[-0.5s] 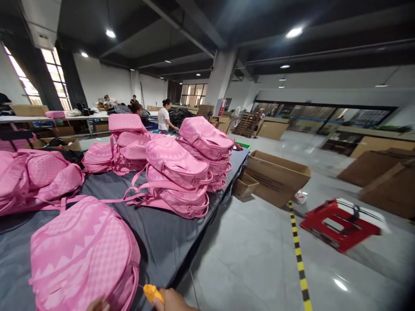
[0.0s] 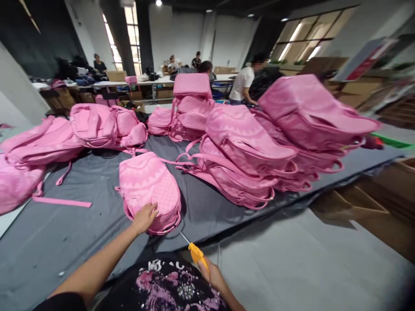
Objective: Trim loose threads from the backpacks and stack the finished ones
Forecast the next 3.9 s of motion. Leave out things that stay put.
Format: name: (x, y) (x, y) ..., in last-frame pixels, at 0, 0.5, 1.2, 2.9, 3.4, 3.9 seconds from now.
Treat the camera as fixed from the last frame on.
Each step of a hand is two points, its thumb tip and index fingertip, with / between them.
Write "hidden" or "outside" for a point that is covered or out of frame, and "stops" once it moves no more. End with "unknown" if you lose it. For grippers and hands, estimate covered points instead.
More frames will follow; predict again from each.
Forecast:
pink patterned backpack: (150, 190) (150, 189) (152, 190) (147, 193) (136, 186) (133, 189)
yellow air blow gun: (196, 254) (189, 218) (182, 226) hidden hidden hidden
left hand: (156, 213)/(157, 201) (166, 216)/(161, 194) (147, 183)/(145, 179) (147, 172)/(145, 177) (139, 183)/(136, 189) (130, 180)/(131, 187)
right hand: (198, 257)/(195, 260) (187, 219)/(187, 228) (182, 227)/(183, 232) (165, 237)/(169, 235) unknown

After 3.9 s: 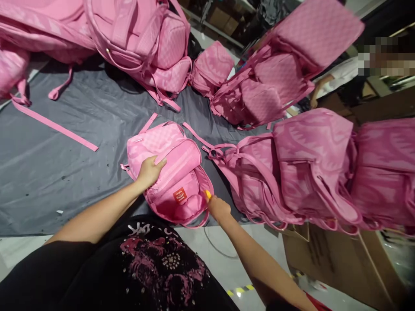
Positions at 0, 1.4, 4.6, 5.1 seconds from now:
pink patterned backpack: (167, 171) (182, 179) (172, 168) (170, 171)
left hand: (167, 159)/(163, 165) (185, 161)/(173, 165) (194, 219)/(193, 221) (183, 222)/(181, 222)

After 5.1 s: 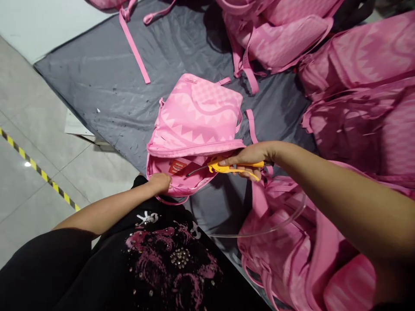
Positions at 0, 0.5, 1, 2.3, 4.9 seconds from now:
pink patterned backpack: (193, 136) (194, 135) (199, 137) (182, 125) (194, 144)
yellow air blow gun: hidden (229, 176) (222, 185) (144, 247) (153, 173)
left hand: (170, 187)/(168, 187) (172, 176)/(183, 166) (185, 143)/(203, 113) (168, 119)/(182, 91) (188, 153)/(209, 138)

